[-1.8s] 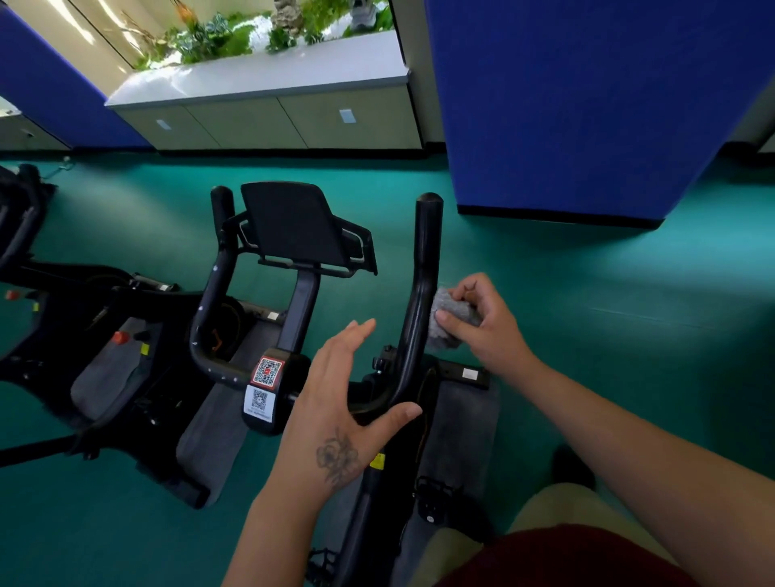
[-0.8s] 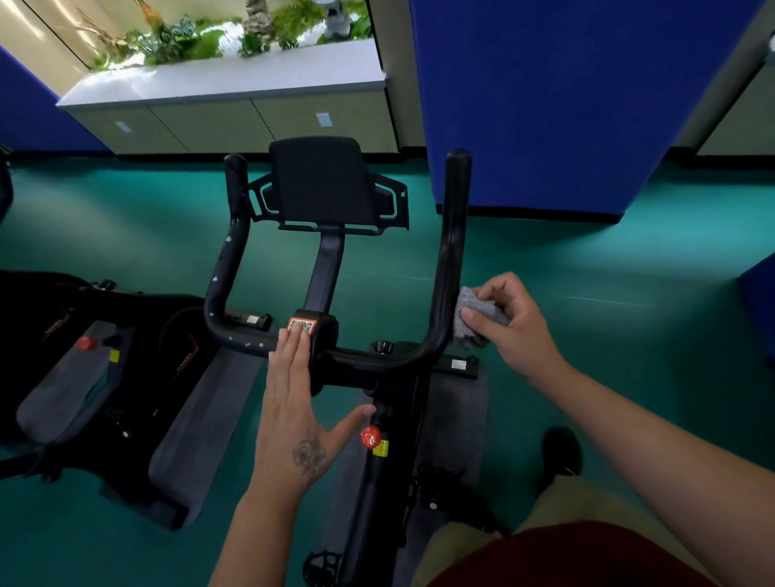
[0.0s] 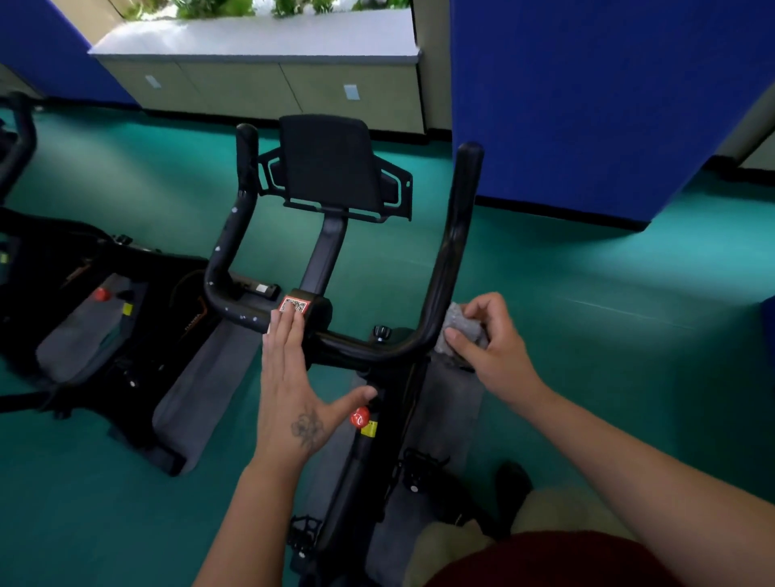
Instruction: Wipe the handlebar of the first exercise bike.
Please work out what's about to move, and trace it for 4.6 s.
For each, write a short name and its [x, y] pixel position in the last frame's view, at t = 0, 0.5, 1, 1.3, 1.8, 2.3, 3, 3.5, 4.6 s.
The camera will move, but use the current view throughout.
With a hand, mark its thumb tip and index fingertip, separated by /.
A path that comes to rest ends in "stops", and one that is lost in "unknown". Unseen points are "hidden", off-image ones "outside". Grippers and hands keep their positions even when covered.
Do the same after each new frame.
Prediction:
gray cleaning cloth: [459, 333] [452, 345] [447, 354] [457, 343] [429, 371] [425, 376] [383, 382] [373, 380] [334, 311]
left hand: [376, 384]/[296, 309] [377, 375]/[297, 310] [370, 381]/[293, 310] [366, 385]/[294, 314] [360, 397]/[296, 319] [354, 399]/[296, 321] [340, 396]/[292, 313] [327, 408]/[290, 323] [325, 410]/[287, 321]
right hand: [447, 333]/[467, 321] [445, 343]/[465, 332] [441, 348]/[460, 341] [445, 339]/[468, 333] [420, 371]/[449, 370] [410, 380]/[441, 384] [376, 381]/[398, 395] [371, 380]/[391, 401] [335, 315]/[333, 298]

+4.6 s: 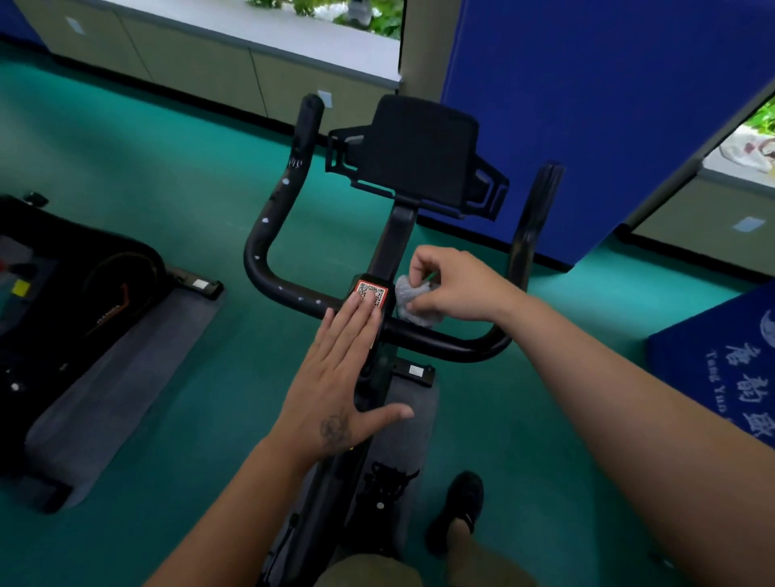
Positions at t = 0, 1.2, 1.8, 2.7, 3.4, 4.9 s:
gray cleaning cloth: [415, 300] [456, 324] [473, 324] [488, 307] [507, 273] [542, 174]
left hand: [414, 403]/[373, 305] [424, 393]/[373, 302] [451, 376]/[373, 301] [468, 364]/[379, 301] [473, 330]/[378, 299] [478, 332]/[383, 296]
right hand: [413, 306]/[418, 287] [446, 326]/[436, 312] [459, 331]/[446, 324] [498, 311]/[474, 313] [518, 275]/[497, 280] [538, 162]/[524, 180]

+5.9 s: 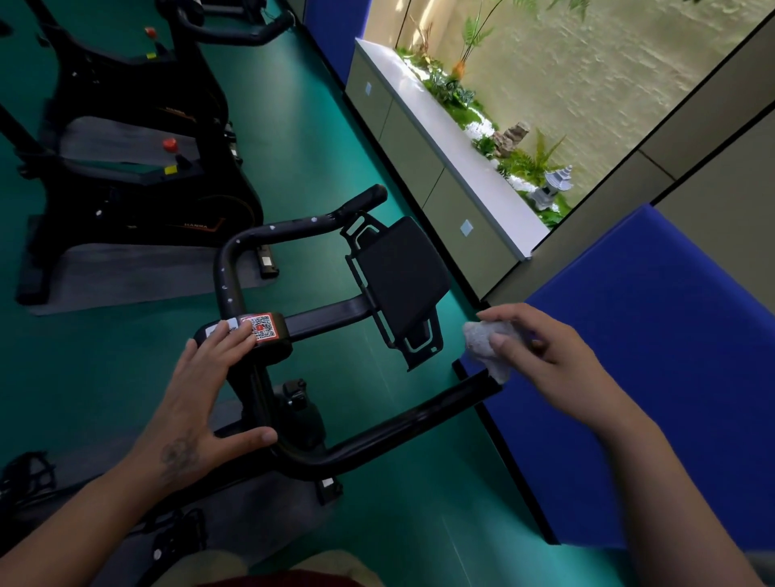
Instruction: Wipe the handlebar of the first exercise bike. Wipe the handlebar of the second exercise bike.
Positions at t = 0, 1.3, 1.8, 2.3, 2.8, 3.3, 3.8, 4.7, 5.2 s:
gray cleaning cloth: [492, 347] [314, 437] [597, 535] [585, 444] [516, 333] [468, 261] [430, 207] [341, 170] [375, 152]
left hand: [278, 431]/[254, 333] [227, 510]/[240, 392] outside/[526, 496] [574, 494]/[533, 412] [508, 372]/[449, 328] [472, 293]/[413, 284] [443, 232]/[393, 237] [354, 177]/[327, 202] [382, 147]/[392, 174]
right hand: [496, 337]/[480, 320] [304, 437]/[340, 400] [621, 540]/[592, 490] [594, 444]/[579, 420] [524, 328]/[505, 318] [471, 255]/[453, 253] [435, 208]/[417, 202] [344, 166]/[328, 173] [375, 143]/[360, 156]

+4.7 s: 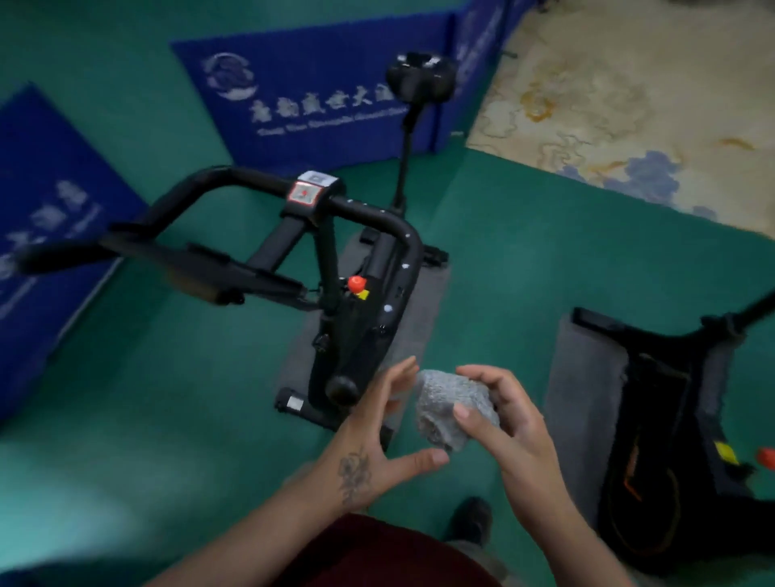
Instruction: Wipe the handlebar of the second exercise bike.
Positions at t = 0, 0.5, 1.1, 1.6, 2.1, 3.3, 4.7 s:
gray cleaning cloth: [454, 408] [440, 471] [318, 452] [344, 401] [344, 384] [399, 305] [375, 331]
left hand: [448, 453]/[414, 357] [451, 511]/[359, 448] [342, 456]/[272, 434] [364, 386]/[314, 386] [350, 359]/[305, 366] [440, 309]/[372, 312] [396, 358]/[338, 352]
right hand: [455, 412]/[456, 378] [457, 482]/[450, 438] [439, 364]/[425, 358] [432, 186]/[441, 198] [406, 183]/[401, 185] [436, 302]/[393, 274] [390, 350]/[355, 341]

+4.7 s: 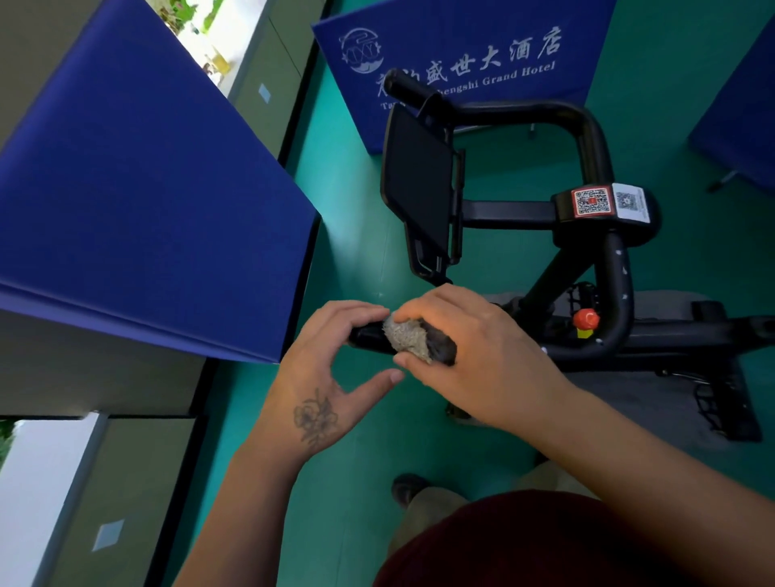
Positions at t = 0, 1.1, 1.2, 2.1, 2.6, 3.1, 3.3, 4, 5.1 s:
gray cleaning cloth: [418, 339] [485, 344] [468, 342] [503, 351] [471, 383] [481, 370] [478, 368] [566, 383] [579, 392]
left hand: [403, 369]/[388, 314] [426, 358]/[410, 331] [426, 358]/[410, 331] [427, 358]/[411, 335] [424, 366]/[415, 332] [425, 370]/[426, 340] [425, 369]/[423, 339] [454, 355]/[459, 313] [448, 375]/[450, 330]
right hand: [403, 359]/[400, 323] [476, 360]/[461, 329] [460, 361]/[451, 320] [491, 369]/[492, 337] [465, 391]/[472, 362] [466, 360]/[486, 348] [467, 358]/[479, 342] [544, 377]/[559, 354] [568, 406]/[580, 375]

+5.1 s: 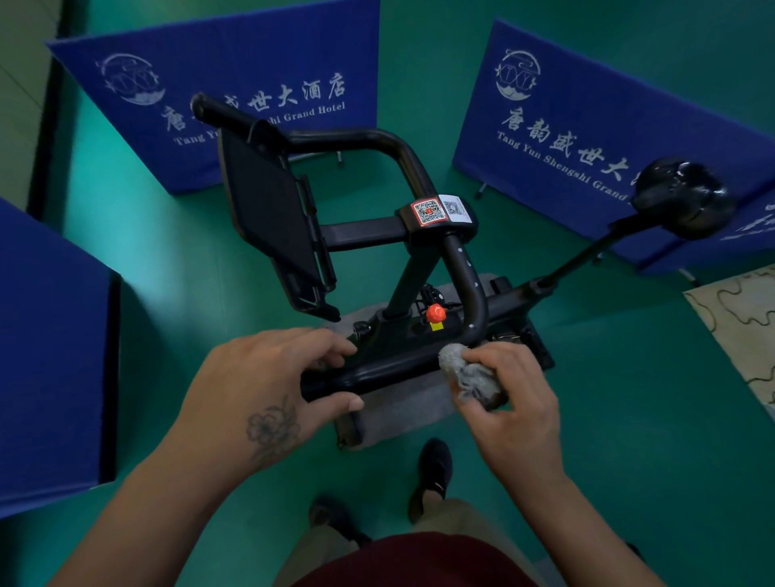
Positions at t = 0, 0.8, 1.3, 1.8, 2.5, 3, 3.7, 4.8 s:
gray cleaning cloth: [471, 375] [494, 323] [491, 335] [500, 311] [494, 291] [479, 268] [504, 261] [479, 261]
left hand: [363, 407]/[349, 359] [366, 406]/[351, 350] [374, 403]/[354, 347] [374, 397]/[348, 341] [371, 392]/[347, 338] [371, 392]/[347, 338] [374, 393]/[348, 337] [386, 376]/[349, 325]
right hand: [465, 391]/[469, 361] [474, 330]/[478, 308] [481, 347]/[473, 323] [490, 329]/[485, 311] [482, 305]/[477, 287] [467, 277]/[458, 259] [486, 253]/[502, 248] [474, 256]/[481, 241]

